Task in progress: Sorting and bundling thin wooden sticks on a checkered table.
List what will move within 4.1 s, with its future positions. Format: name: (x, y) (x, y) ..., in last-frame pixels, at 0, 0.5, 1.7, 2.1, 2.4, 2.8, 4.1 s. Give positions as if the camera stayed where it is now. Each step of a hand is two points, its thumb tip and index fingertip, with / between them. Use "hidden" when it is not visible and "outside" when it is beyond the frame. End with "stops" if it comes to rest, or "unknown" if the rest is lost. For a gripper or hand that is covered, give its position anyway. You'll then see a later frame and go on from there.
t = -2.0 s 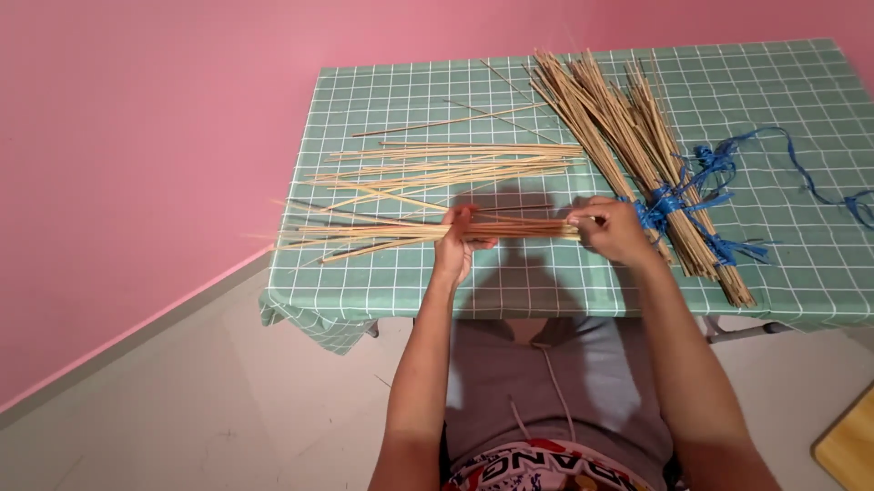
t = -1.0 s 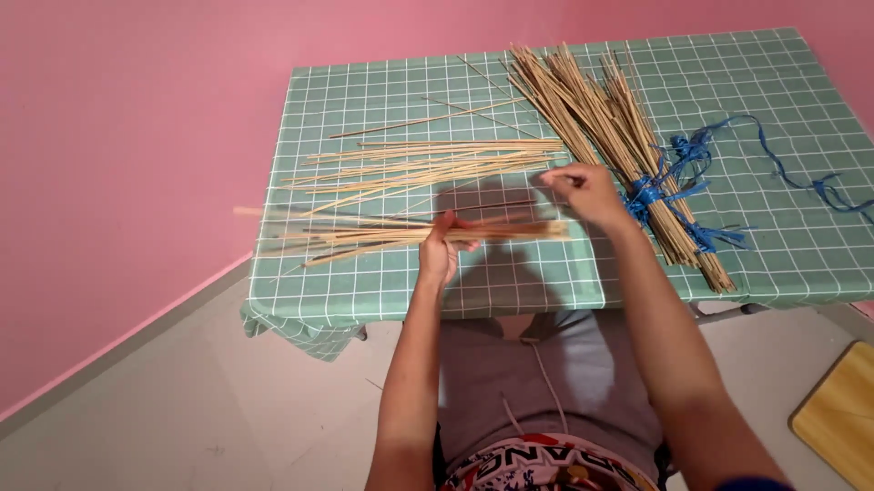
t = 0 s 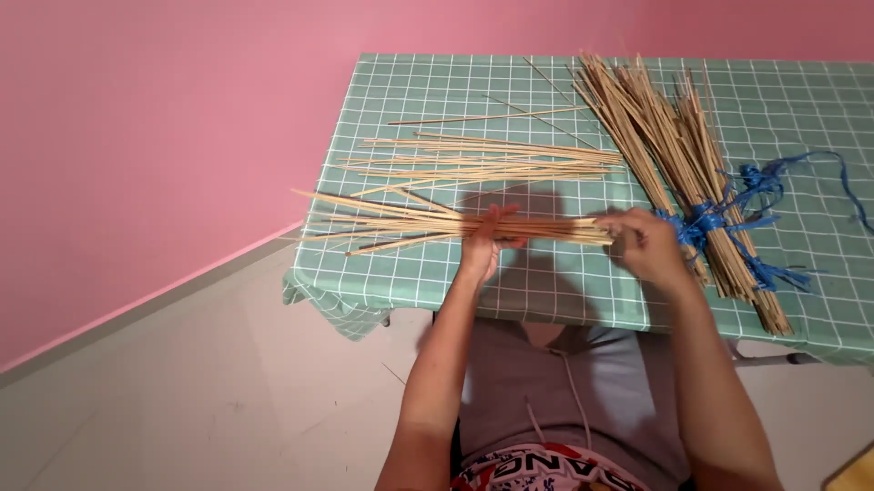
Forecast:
left hand: (489, 205)/(511, 203) (478, 203)/(499, 214) (502, 214)/(511, 225) stops
right hand: (618, 225)/(598, 223) (614, 243)/(629, 243) (673, 227)/(610, 235) (677, 227)/(611, 235) (660, 226)/(612, 235) (661, 234)/(611, 239) (611, 215)/(601, 244)

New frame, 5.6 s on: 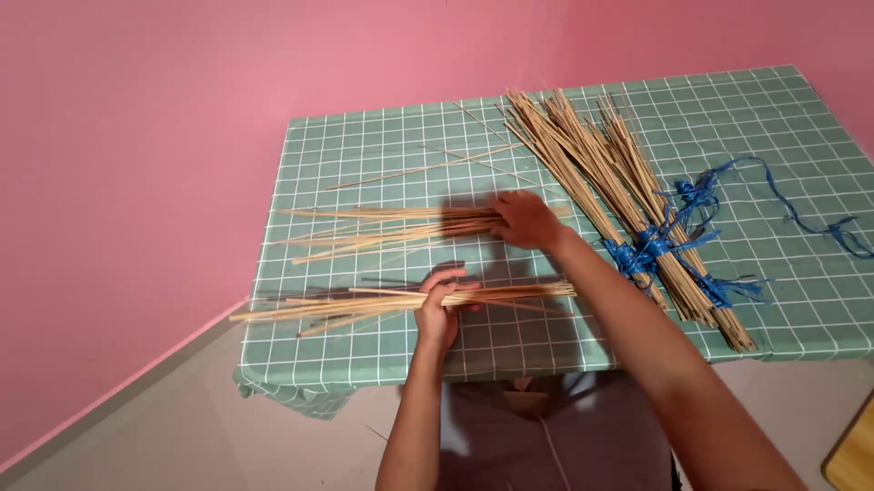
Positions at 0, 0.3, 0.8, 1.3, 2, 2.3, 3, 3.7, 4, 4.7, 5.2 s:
loose pile of thin wooden sticks: (426, 225) (419, 241) (426, 262) stops
few thin wooden sticks: hidden hidden (496, 225) (474, 215) (471, 273) (473, 285) hidden hidden hidden hidden hidden
left hand: (451, 285)/(461, 273) (446, 289)/(456, 276) (443, 289)/(453, 278) (438, 290)/(449, 276) (442, 281)/(445, 258) (439, 278)/(459, 275) (453, 284)/(463, 283) (450, 285)/(465, 291) (446, 286)/(453, 291) (436, 289)/(444, 292) (445, 280)/(451, 260)
right hand: (489, 231)/(489, 207) (502, 241)/(512, 236) (537, 230)/(534, 225) (552, 228)/(545, 221) (525, 272)/(510, 271) (505, 284)/(499, 283) (561, 248)/(555, 245) (593, 280)/(571, 284) (593, 266)/(562, 259) (564, 266)/(559, 264) (571, 280)/(557, 279)

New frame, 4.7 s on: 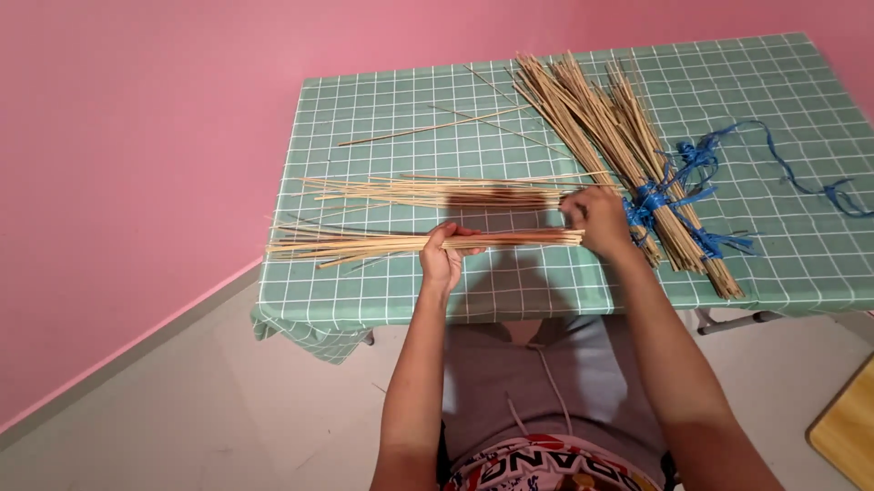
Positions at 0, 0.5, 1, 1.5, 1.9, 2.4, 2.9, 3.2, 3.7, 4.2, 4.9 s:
thin wooden stick: hidden hidden hidden hidden hidden hidden hidden hidden hidden (456, 181) (435, 226)
left hand: (447, 225)/(454, 228) (456, 213)/(462, 197) (447, 211)/(465, 218) (451, 213)/(469, 219) (457, 214)/(473, 221) (462, 219)/(479, 224) (459, 227)/(466, 228) (454, 225)/(463, 228) (456, 227)/(463, 227) (459, 229)/(465, 208) (467, 219)/(471, 214)
right hand: (568, 210)/(564, 209) (575, 215)/(561, 213) (572, 220)/(616, 215) (595, 189)/(570, 178) (618, 201)/(579, 211) (597, 211)/(576, 220) (583, 206)/(567, 204) (602, 199)/(599, 187) (558, 205)/(554, 199) (577, 186)/(571, 184) (542, 226)/(537, 222)

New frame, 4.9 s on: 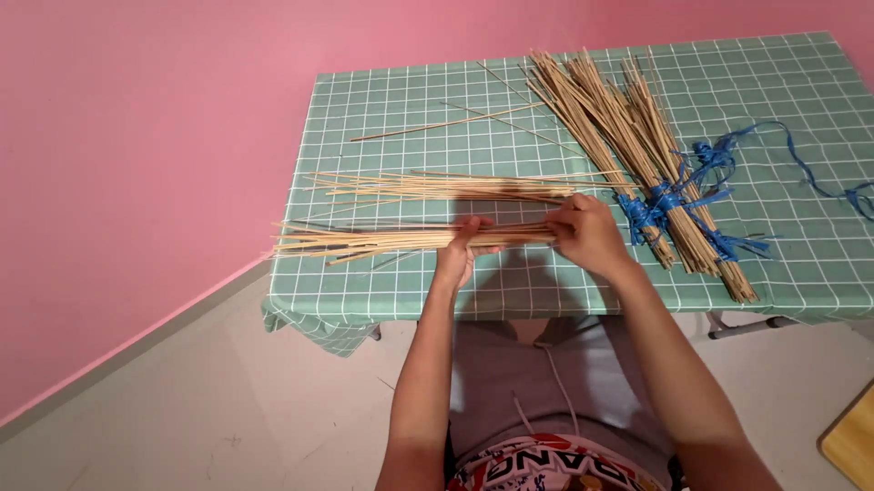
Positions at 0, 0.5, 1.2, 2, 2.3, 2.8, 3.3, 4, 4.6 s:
right hand: (552, 227)/(547, 223) (588, 232)/(607, 228) (637, 211)/(586, 208) (607, 218)/(579, 223) (600, 205)/(577, 228) (578, 208)/(575, 230) (577, 209)/(576, 230) (576, 210)/(575, 229) (620, 184)/(616, 174)

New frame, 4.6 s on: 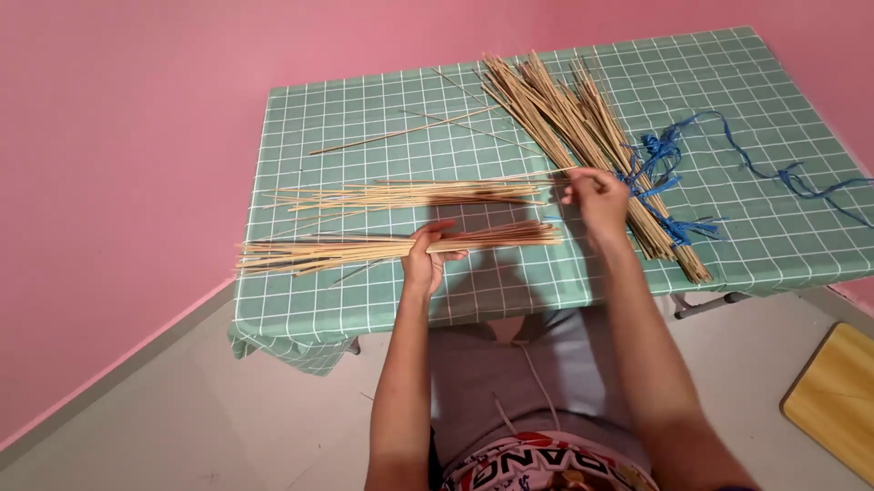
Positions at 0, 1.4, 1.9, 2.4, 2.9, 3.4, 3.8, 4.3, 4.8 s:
left hand: (436, 235)/(446, 224) (435, 225)/(446, 211) (428, 221)/(438, 222) (440, 226)/(454, 230) (438, 224)/(454, 231) (422, 222)/(453, 223) (433, 223)/(453, 223) (436, 224)/(449, 229) (425, 224)/(441, 230)
right hand: (576, 179)/(571, 170) (549, 217)/(541, 212) (568, 209)/(574, 205) (545, 185)/(537, 179) (575, 205)/(551, 207) (565, 215)/(539, 222) (567, 216)/(541, 223) (565, 211)/(545, 216) (564, 166)/(558, 153)

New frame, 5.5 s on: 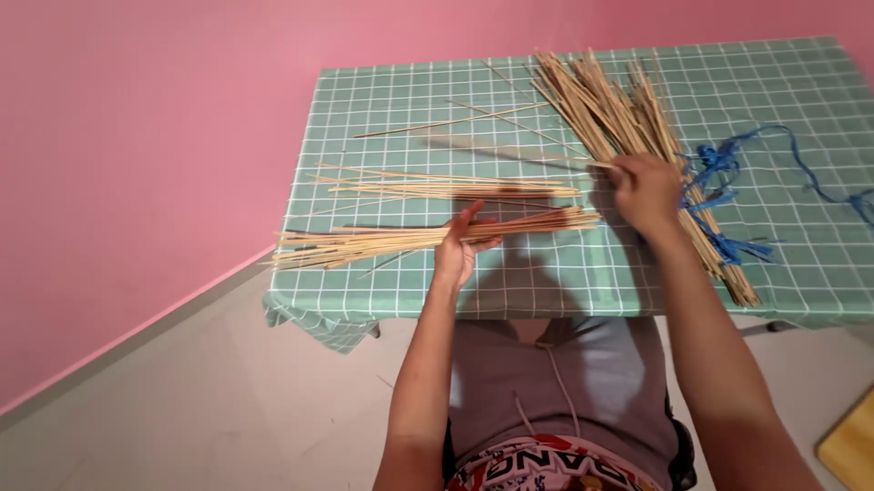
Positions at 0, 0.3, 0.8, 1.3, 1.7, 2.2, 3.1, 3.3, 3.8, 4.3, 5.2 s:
pale thin wooden stick: (519, 153) (496, 210) (514, 216) hidden hidden hidden hidden hidden hidden hidden hidden
left hand: (463, 211)/(479, 203) (454, 207)/(474, 193) (463, 208)/(485, 212) (461, 206)/(477, 210) (460, 206)/(479, 211) (460, 207)/(479, 213) (459, 208)/(479, 218) (463, 207)/(482, 216) (461, 208)/(471, 216) stops
right hand: (615, 173)/(611, 167) (595, 205)/(581, 202) (594, 209)/(621, 183) (622, 232)/(640, 197) (617, 238)/(628, 206) (599, 230)/(609, 212) (604, 232)/(614, 205) (598, 230)/(599, 219) (597, 229)/(596, 220) (589, 229)/(589, 224) (564, 216)/(563, 206)

